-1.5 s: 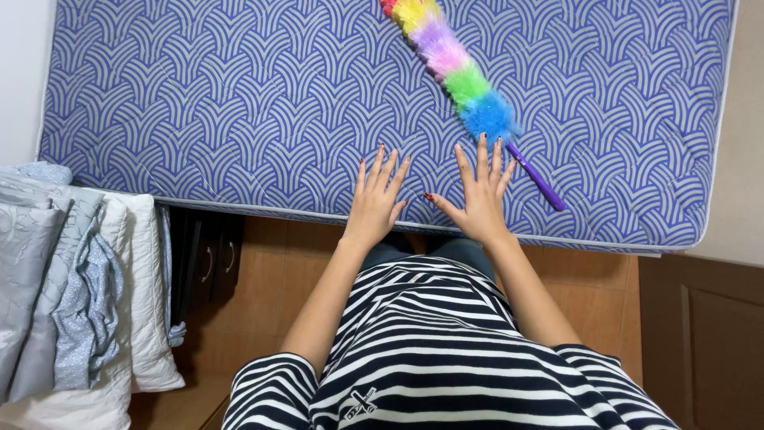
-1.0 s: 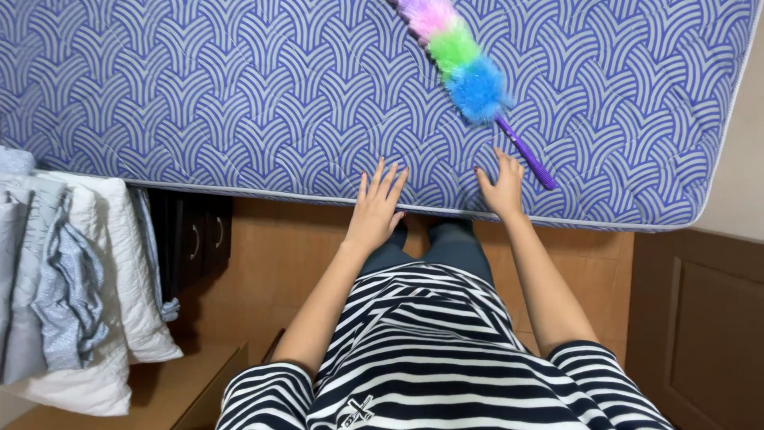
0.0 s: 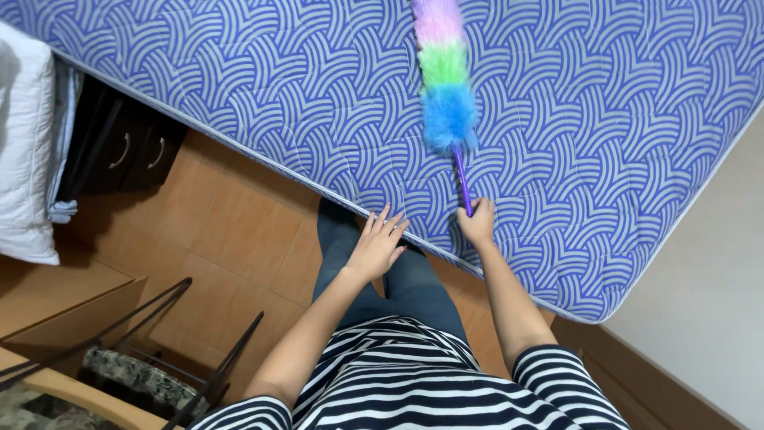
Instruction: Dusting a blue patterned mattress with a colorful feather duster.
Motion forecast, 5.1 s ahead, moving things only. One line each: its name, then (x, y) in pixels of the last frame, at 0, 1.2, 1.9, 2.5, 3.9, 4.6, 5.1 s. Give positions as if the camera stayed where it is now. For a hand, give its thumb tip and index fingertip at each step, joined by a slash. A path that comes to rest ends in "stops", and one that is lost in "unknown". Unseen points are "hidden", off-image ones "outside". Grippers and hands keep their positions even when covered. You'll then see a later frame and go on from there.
rainbow feather duster: (444, 69) (338, 119) (293, 243) (660, 308) (501, 217) (477, 202) (739, 325)
left hand: (404, 249)/(407, 222) (354, 244)/(352, 214) (399, 266)/(390, 270) (445, 255)/(436, 255) (453, 251)/(447, 211) (475, 272)/(472, 234) (469, 264)/(461, 232)
right hand: (462, 207)/(474, 204) (432, 246)/(431, 232) (417, 307)/(418, 290) (528, 321)/(524, 318) (490, 333)/(493, 328) (499, 332)/(501, 321) (598, 344)/(592, 340)

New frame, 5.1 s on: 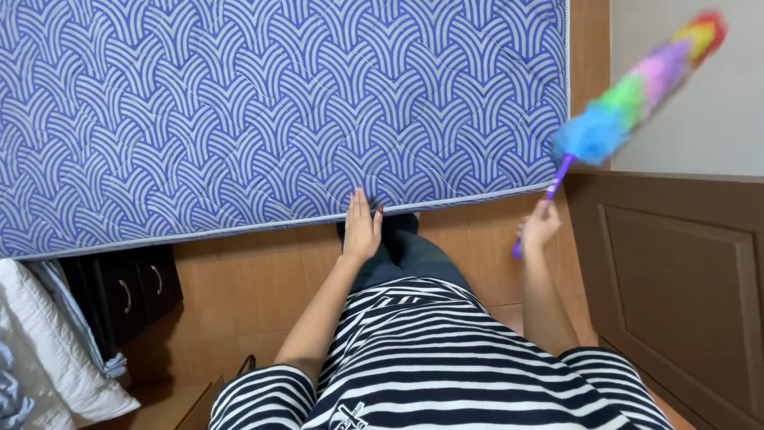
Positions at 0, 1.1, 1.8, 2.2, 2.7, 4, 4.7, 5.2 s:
rainbow feather duster: (623, 104) (435, 54) (668, 38) (450, 171) outside (525, 40) outside outside
left hand: (379, 210)/(359, 189) (361, 166)/(344, 147) (409, 227)/(389, 226) (438, 183)/(425, 177) (405, 182)/(390, 189) (548, 48)/(524, 58) (567, 18)/(544, 27) outside
right hand: (544, 200)/(539, 200) (479, 184)/(483, 176) (656, 184)/(647, 178) (585, 198)/(586, 189) (632, 60)/(625, 67) outside outside outside

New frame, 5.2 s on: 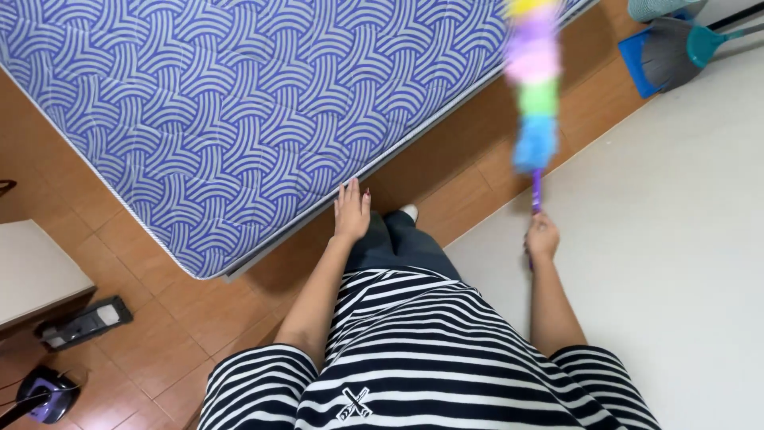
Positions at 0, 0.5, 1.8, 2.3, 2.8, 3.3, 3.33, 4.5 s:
rainbow feather duster: (537, 99) (382, 53) outside outside outside outside (348, 3) (369, 54)
left hand: (367, 195)/(354, 179) (399, 135)/(386, 120) (472, 49)/(442, 37) (485, 42)/(455, 39) (469, 64)/(441, 67) (444, 57)/(416, 63) (440, 61)/(413, 67) (436, 62)/(411, 68)
right hand: (530, 214)/(528, 209) (471, 161)/(469, 147) (636, 14)/(634, 7) (561, 32)/(548, 23) outside (500, 37)/(488, 25) (491, 40)/(477, 29) (512, 48)/(495, 41)

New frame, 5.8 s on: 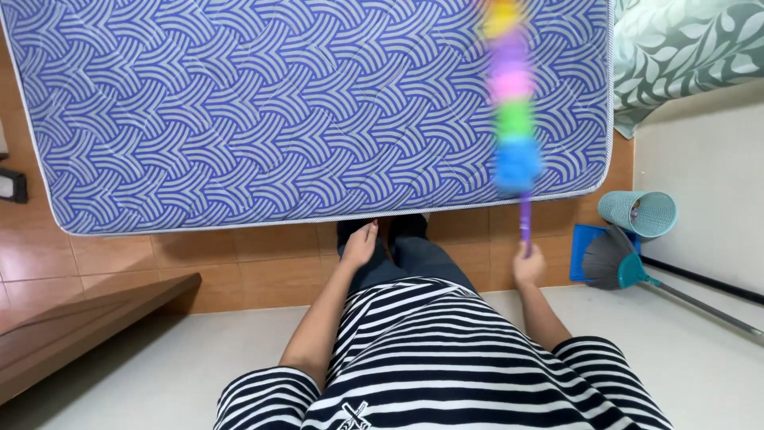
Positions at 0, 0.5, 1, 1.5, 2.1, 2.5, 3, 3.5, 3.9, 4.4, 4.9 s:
rainbow feather duster: (514, 121) (524, 87) (240, 250) (302, 92) (188, 121) (230, 97) (136, 239) (546, 145) (647, 139) (589, 114) (579, 84)
left hand: (375, 225)/(376, 224) (355, 219)/(353, 207) (294, 241)/(283, 227) (281, 244)/(265, 227) (262, 254)/(252, 242) (236, 273)/(226, 260) (241, 251)/(252, 242) (347, 202)/(342, 184) (475, 229)/(467, 210) (554, 169)/(551, 158) (578, 100)/(588, 106)
right hand: (522, 240)/(524, 244) (484, 211)/(484, 208) (366, 254)/(360, 244) (354, 201)/(356, 195) (321, 198)/(317, 186) (298, 195)/(304, 187) (278, 261)/(273, 249) (514, 255)/(514, 247) (570, 257)/(570, 250) (601, 273)/(595, 267) (688, 200)/(680, 197)

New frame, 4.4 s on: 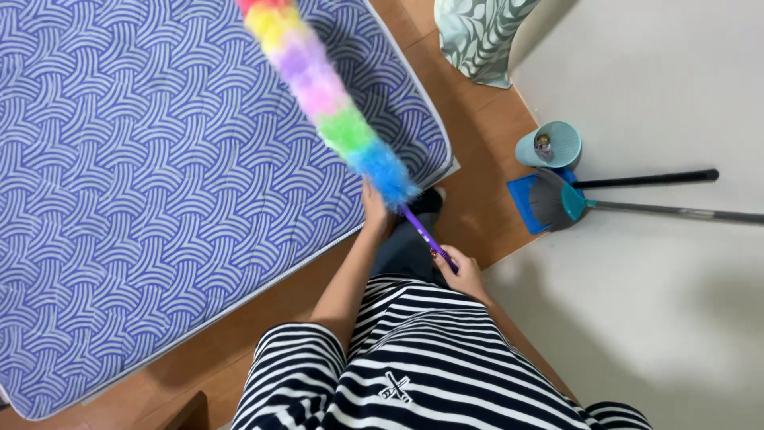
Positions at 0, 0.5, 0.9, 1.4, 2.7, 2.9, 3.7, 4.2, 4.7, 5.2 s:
rainbow feather duster: (346, 131) (350, 103) (346, 119) (384, 140) outside outside outside outside outside (212, 4)
left hand: (377, 177)/(377, 167) (369, 111)/(386, 109) (364, 122)/(379, 116) (399, 144)/(398, 127) (374, 94)/(371, 118) (368, 93)/(365, 117) outside/(321, 4) outside outside outside/(313, 16)
right hand: (437, 255)/(434, 250) (481, 154)/(481, 152) (483, 104)/(478, 106) (508, 46)/(518, 55) outside outside outside outside outside outside

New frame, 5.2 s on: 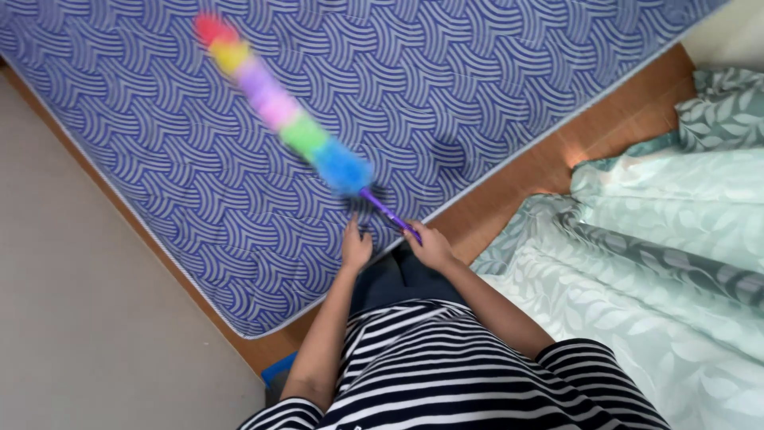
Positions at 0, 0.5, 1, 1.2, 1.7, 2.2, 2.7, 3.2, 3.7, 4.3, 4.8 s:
rainbow feather duster: (306, 137) (464, 98) (373, 59) (221, 109) (444, 26) (416, 48) (496, 162) (568, 135) (438, 121) (685, 48) (464, 40)
left hand: (366, 231)/(353, 212) (341, 237)/(326, 214) (334, 241)/(328, 212) (334, 246)/(329, 213) (333, 246)/(329, 211) (339, 247)/(334, 212) (344, 245)/(335, 217) (352, 237)/(338, 216) (417, 227)/(404, 215) (516, 205)/(504, 195) (496, 98)/(495, 109)
right hand: (406, 230)/(407, 222) (460, 219)/(463, 212) (393, 201)/(396, 191) (328, 186)/(325, 176) (434, 147)/(437, 143) (404, 194)/(412, 179) (472, 272)/(481, 264) (486, 259)/(483, 257) (500, 227)/(498, 220) (613, 191)/(603, 190) (567, 153)/(560, 135)

